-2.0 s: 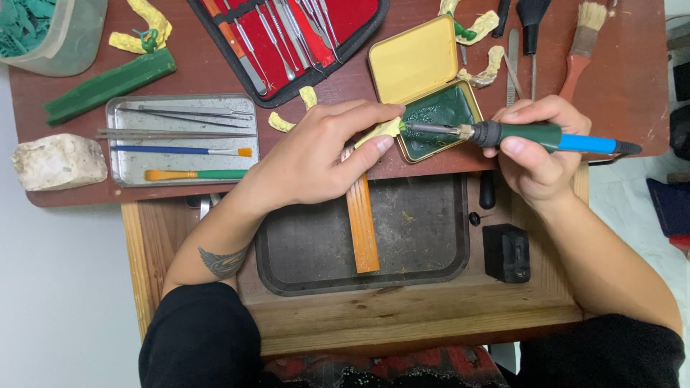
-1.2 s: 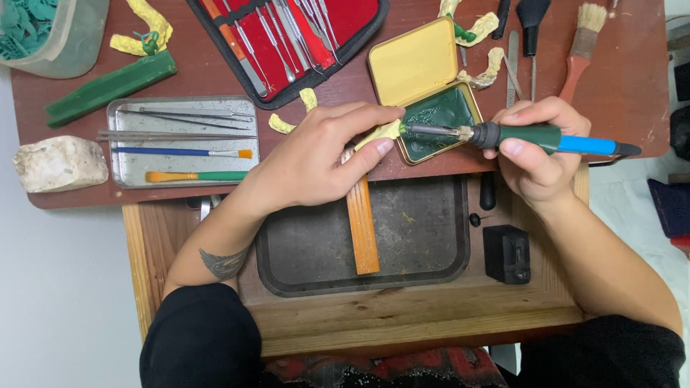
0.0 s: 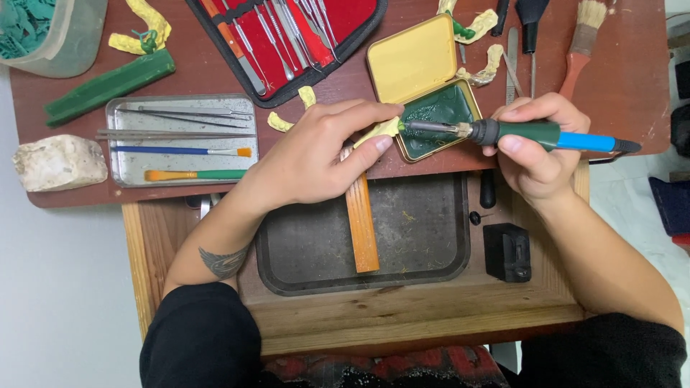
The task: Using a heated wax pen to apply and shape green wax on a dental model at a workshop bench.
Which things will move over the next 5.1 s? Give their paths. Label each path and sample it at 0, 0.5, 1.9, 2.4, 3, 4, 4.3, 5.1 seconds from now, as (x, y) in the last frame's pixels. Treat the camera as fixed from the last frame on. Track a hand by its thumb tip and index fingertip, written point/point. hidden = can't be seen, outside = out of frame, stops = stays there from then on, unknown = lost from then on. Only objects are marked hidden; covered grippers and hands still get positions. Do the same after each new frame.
blue and green heated wax pen: (528, 135) (528, 134) (550, 115) (546, 115) (552, 116) (539, 130) (522, 131) (501, 140)
yellow dental model with green wax: (381, 129) (380, 129) (367, 174) (353, 171) hidden (355, 165) (361, 159) (357, 169)
yellow hinged tin of green wax: (425, 93) (425, 93) (425, 93) (425, 93) (422, 97) (414, 104) stops
left hand: (385, 140)/(400, 110) (385, 139)/(400, 111) (364, 209)/(391, 144) (340, 200)/(369, 157) (419, 181)/(411, 137) (337, 212)/(339, 151) (340, 190)/(355, 139) (331, 194)/(373, 149)
right hand: (503, 138)/(508, 123) (503, 138)/(511, 122) (543, 117)/(543, 106) (537, 116)/(537, 106) (546, 116)/(550, 104) (510, 120)/(517, 118) (490, 122)/(500, 120) (469, 133)/(479, 131)

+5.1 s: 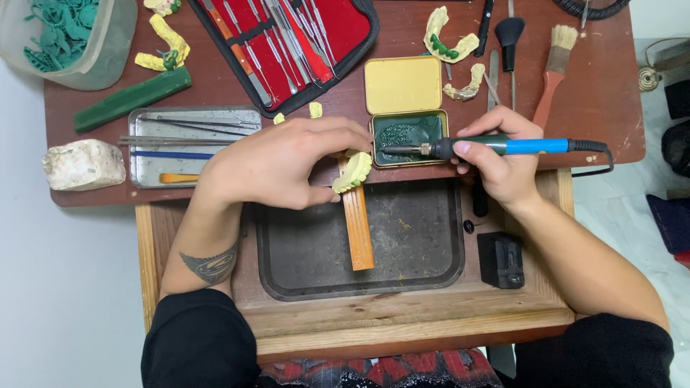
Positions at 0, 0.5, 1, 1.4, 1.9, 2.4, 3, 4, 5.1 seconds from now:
blue and green heated wax pen: (487, 147) (490, 144) (487, 142) (489, 143) (488, 144) (499, 142) (503, 151) (496, 152) (494, 152)
yellow dental model with green wax: (355, 170) (357, 171) (358, 168) (358, 168) (358, 167) (360, 166) (362, 157) stops
left hand: (331, 193)/(370, 152) (336, 200)/(372, 150) (340, 197)/(369, 152) (341, 197)/(370, 150) (344, 197)/(372, 147) (346, 198)/(372, 146) (358, 174)/(379, 136) (361, 169)/(380, 138) (361, 169)/(381, 136)
right hand: (458, 140)/(467, 139) (460, 135)/(470, 139) (458, 135)/(466, 140) (460, 134)/(467, 140) (459, 134)/(467, 139) (472, 134)/(480, 139) (492, 157)/(489, 138) (478, 158)/(479, 141) (477, 156)/(479, 140)

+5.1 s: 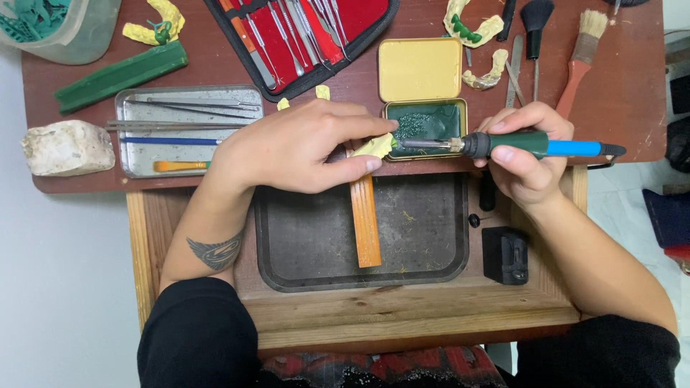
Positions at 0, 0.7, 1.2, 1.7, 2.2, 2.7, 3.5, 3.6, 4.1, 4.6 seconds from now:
blue and green heated wax pen: (514, 145) (515, 144) (517, 145) (517, 145) (517, 144) (515, 145) (524, 142) (528, 142) (537, 137) (525, 132)
yellow dental model with green wax: (375, 147) (376, 146) (375, 146) (376, 146) (377, 146) (376, 146) (378, 155) (383, 156) (387, 161) (383, 157)
left hand: (374, 161)/(395, 125) (374, 162)/(395, 126) (374, 162)/(395, 126) (374, 161)/(395, 127) (374, 161)/(395, 127) (374, 161)/(395, 127) (375, 177)/(399, 132) (374, 186)/(404, 132) (373, 197)/(400, 138) (370, 192)/(395, 137)
right hand: (497, 150)/(498, 132) (497, 150)/(498, 134) (497, 149)/(499, 132) (498, 149)/(501, 132) (497, 147)/(501, 133) (496, 148)/(498, 132) (508, 147)/(508, 128) (512, 144)/(512, 126) (512, 131)/(517, 125) (495, 117)/(502, 123)

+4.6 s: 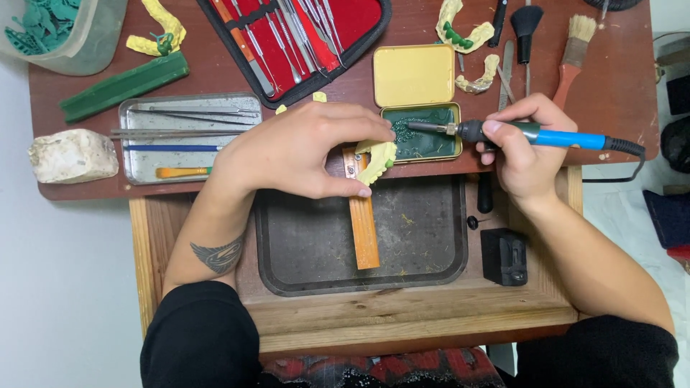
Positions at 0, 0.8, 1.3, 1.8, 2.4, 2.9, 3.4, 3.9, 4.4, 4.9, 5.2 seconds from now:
left hand: (368, 194)/(390, 140) (370, 192)/(390, 139) (369, 192)/(389, 140) (369, 193)/(389, 141) (368, 194)/(390, 140) (369, 193)/(389, 140) (368, 193)/(389, 139) (369, 193)/(389, 138) (371, 189)/(386, 136) (374, 184)/(389, 131) (375, 180)/(391, 129)
right hand: (489, 120)/(496, 125) (495, 118)/(502, 128) (495, 116)/(504, 128) (496, 116)/(504, 128) (498, 116)/(508, 128) (495, 113)/(505, 127) (494, 112)/(504, 126) (502, 113)/(511, 127) (506, 148)/(502, 131) (501, 149)/(499, 133) (500, 149)/(500, 132)

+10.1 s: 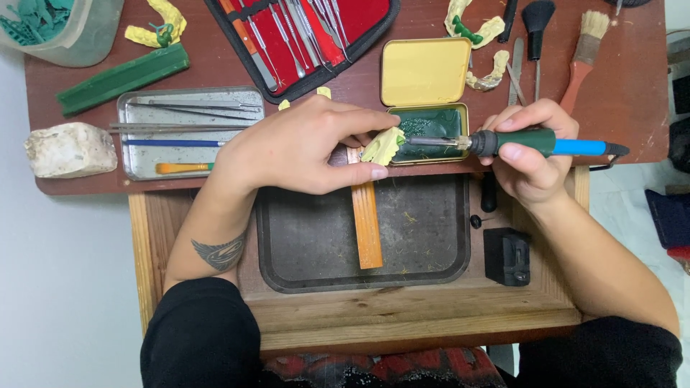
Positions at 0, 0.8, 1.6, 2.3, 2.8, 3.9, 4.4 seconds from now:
blue and green heated wax pen: (521, 143) (521, 142) (520, 140) (528, 137) (538, 132) stops
yellow dental model with green wax: (384, 145) (385, 146) (384, 146) (383, 147) (385, 156) (385, 160) (383, 162)
left hand: (382, 172)/(398, 127) (382, 172)/(398, 124) (382, 172)/(398, 125) (380, 177)/(396, 127) (379, 196)/(389, 141) (373, 195)/(395, 146) (371, 197)/(392, 148)
right hand: (504, 147)/(506, 130) (503, 146)/(506, 130) (504, 144)/(506, 128) (511, 138)/(516, 116) (522, 131)/(524, 119) (512, 126)/(521, 121) (513, 121)/(523, 123)

